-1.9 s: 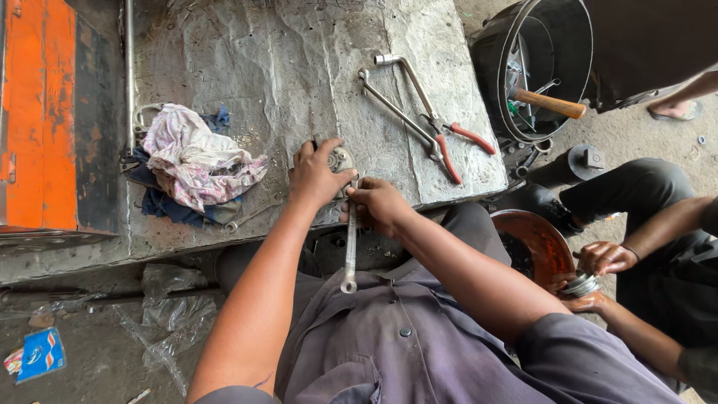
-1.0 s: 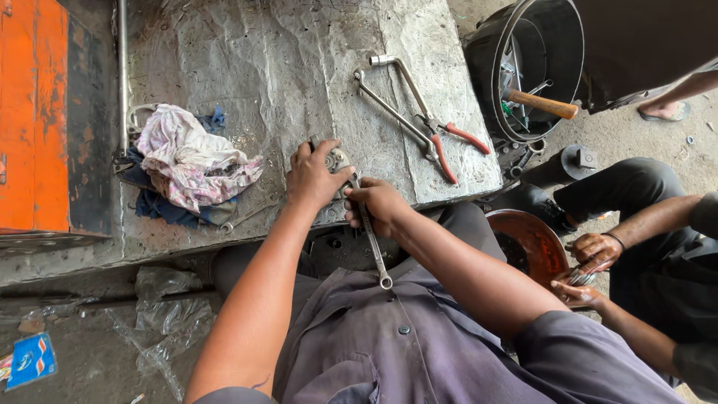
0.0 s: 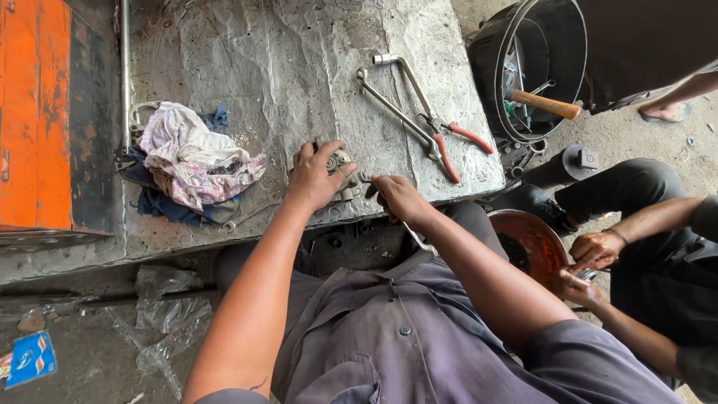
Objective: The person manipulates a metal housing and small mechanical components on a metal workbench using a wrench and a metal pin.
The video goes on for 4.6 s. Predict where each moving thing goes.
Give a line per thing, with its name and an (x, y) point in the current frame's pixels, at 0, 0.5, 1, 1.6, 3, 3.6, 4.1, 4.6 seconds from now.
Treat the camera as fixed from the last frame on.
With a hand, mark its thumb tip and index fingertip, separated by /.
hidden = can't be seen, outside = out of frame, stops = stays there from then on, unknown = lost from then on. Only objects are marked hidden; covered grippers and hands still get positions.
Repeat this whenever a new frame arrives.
silver ring wrench: (401, 220) (358, 238) (347, 238) (398, 153) (357, 237) (406, 216) (399, 223) (399, 221)
left hand: (356, 167)/(340, 142) (356, 175)/(340, 142) (356, 178)/(341, 143) (358, 180)/(340, 144) stops
right hand: (375, 176)/(368, 197) (357, 180)/(348, 191) (354, 185)/(342, 194) (366, 165)/(365, 170) (356, 195)/(355, 191) (366, 190)/(369, 187) (363, 197)/(364, 189) (364, 197)/(370, 195)

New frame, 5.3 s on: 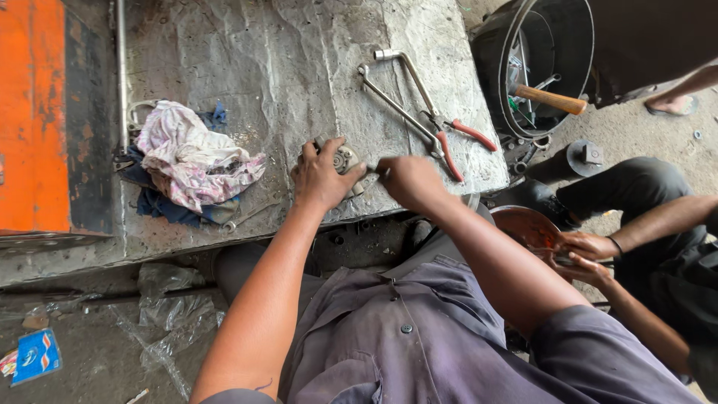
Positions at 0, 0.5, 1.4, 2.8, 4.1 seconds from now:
silver ring wrench: (417, 186) (402, 214) (411, 168) (405, 171) (404, 175)
left hand: (364, 171)/(339, 142) (362, 173)/(337, 138) (361, 176)/(337, 143) (342, 152)/(340, 142) (345, 154)/(340, 140)
right hand: (380, 174)/(381, 174) (371, 191)/(367, 185) (381, 175)/(374, 172) (363, 173)/(367, 173) (363, 177)/(368, 175)

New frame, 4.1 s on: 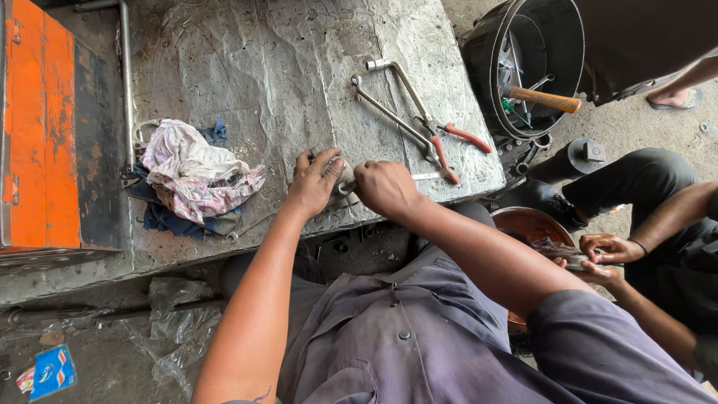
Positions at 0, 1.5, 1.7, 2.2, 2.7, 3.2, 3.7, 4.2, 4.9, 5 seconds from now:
silver ring wrench: (399, 180) (403, 181) (395, 183) (395, 182) (398, 182) (392, 184) (392, 181) (425, 160) (441, 188) (428, 219)
left hand: (341, 162)/(337, 149) (342, 162)/(336, 147) (341, 161)/(336, 148) (341, 162)/(336, 148) (341, 162)/(336, 148) (341, 163)/(336, 148) (340, 162)/(336, 148) (343, 165)/(336, 148) (340, 177)/(306, 176) (336, 181)/(305, 139)
right hand: (359, 183)/(365, 181) (359, 185)/(365, 180) (359, 186)/(359, 180) (355, 183)/(360, 178) (354, 183)/(364, 179) (356, 186)/(357, 177) (356, 181)/(362, 174) (396, 154)/(402, 145) (441, 142)/(427, 158) (403, 175)/(400, 180)

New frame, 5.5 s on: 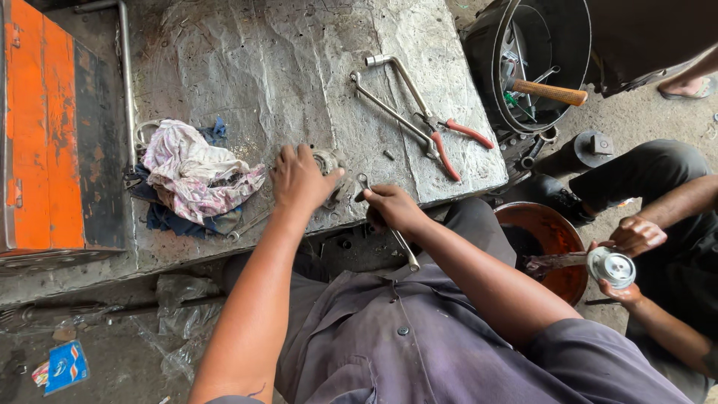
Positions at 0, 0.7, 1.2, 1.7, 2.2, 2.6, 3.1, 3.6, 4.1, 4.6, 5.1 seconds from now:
silver ring wrench: (390, 224) (377, 220) (389, 210) (406, 176) (347, 231) (407, 164) (405, 182) (399, 149) (388, 218) (404, 185) (373, 224)
left hand: (342, 173)/(303, 152) (342, 168)/(340, 162) (350, 174)/(341, 163) (349, 174)/(345, 165) (351, 171)/(343, 162) (348, 169)/(343, 159) (349, 175)/(346, 167) (351, 174)/(344, 168) (350, 173)/(343, 163) (348, 174)/(341, 164) (348, 169)/(333, 153)
right hand: (364, 191)/(359, 203) (348, 198)/(346, 198) (359, 194)/(361, 194) (380, 175)/(372, 177) (347, 199)/(345, 191) (374, 163)/(367, 165) (372, 186)/(360, 177) (374, 162)/(376, 164) (357, 201)/(356, 189) (370, 184)/(373, 185) (351, 199)/(354, 202)

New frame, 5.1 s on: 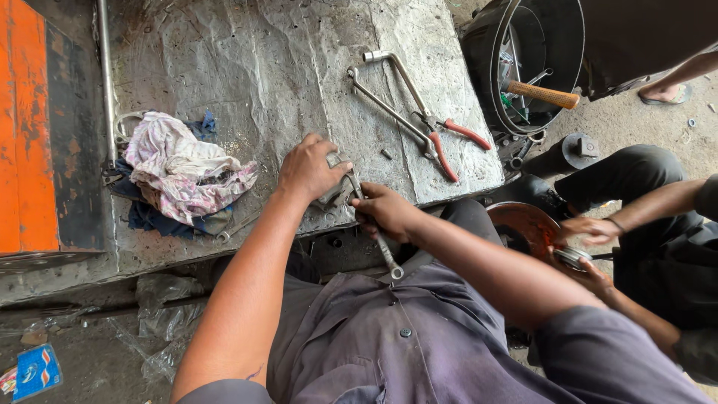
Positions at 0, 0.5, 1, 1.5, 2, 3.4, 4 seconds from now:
silver ring wrench: (374, 226) (410, 175) (408, 201) (371, 235) (413, 152) (386, 230) (401, 132)
left hand: (349, 169)/(333, 151) (353, 178)/(342, 160) (359, 180)/(340, 158) (355, 174)/(339, 155) stops
right hand: (352, 199)/(354, 203) (378, 177)/(384, 178) (386, 193)/(386, 192) (352, 210)/(351, 211) (381, 165)/(384, 165) (365, 201)/(365, 200) (375, 147)/(370, 154)

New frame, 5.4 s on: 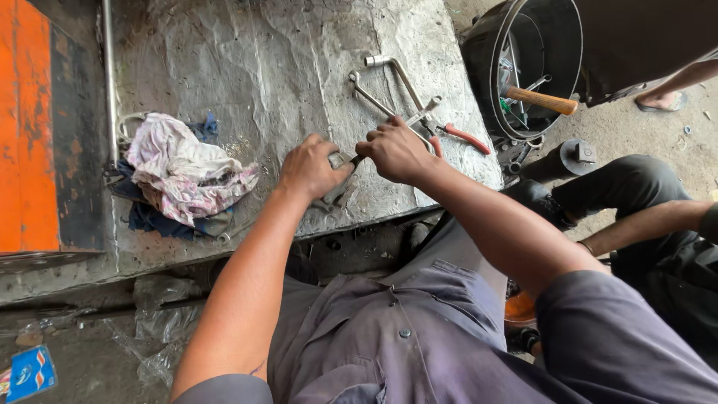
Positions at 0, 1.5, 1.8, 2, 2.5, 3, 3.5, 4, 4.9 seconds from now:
silver ring wrench: (395, 132) (377, 225) (402, 184) (400, 136) (347, 231) (391, 127) (349, 233) (407, 172) (402, 158)
left hand: (354, 169)/(333, 149) (354, 170)/(340, 155) (350, 170)/(340, 158) (352, 167)/(340, 155) (353, 167)/(342, 154) (354, 172)/(344, 156) (355, 169)/(344, 158) stops
right hand: (374, 147)/(359, 152) (357, 194)/(356, 196) (368, 180)/(368, 178) (370, 148)/(358, 155) (344, 196)/(341, 188) (365, 146)/(362, 152) (342, 195)/(343, 191) (375, 178)/(370, 178) (375, 167)/(369, 165)

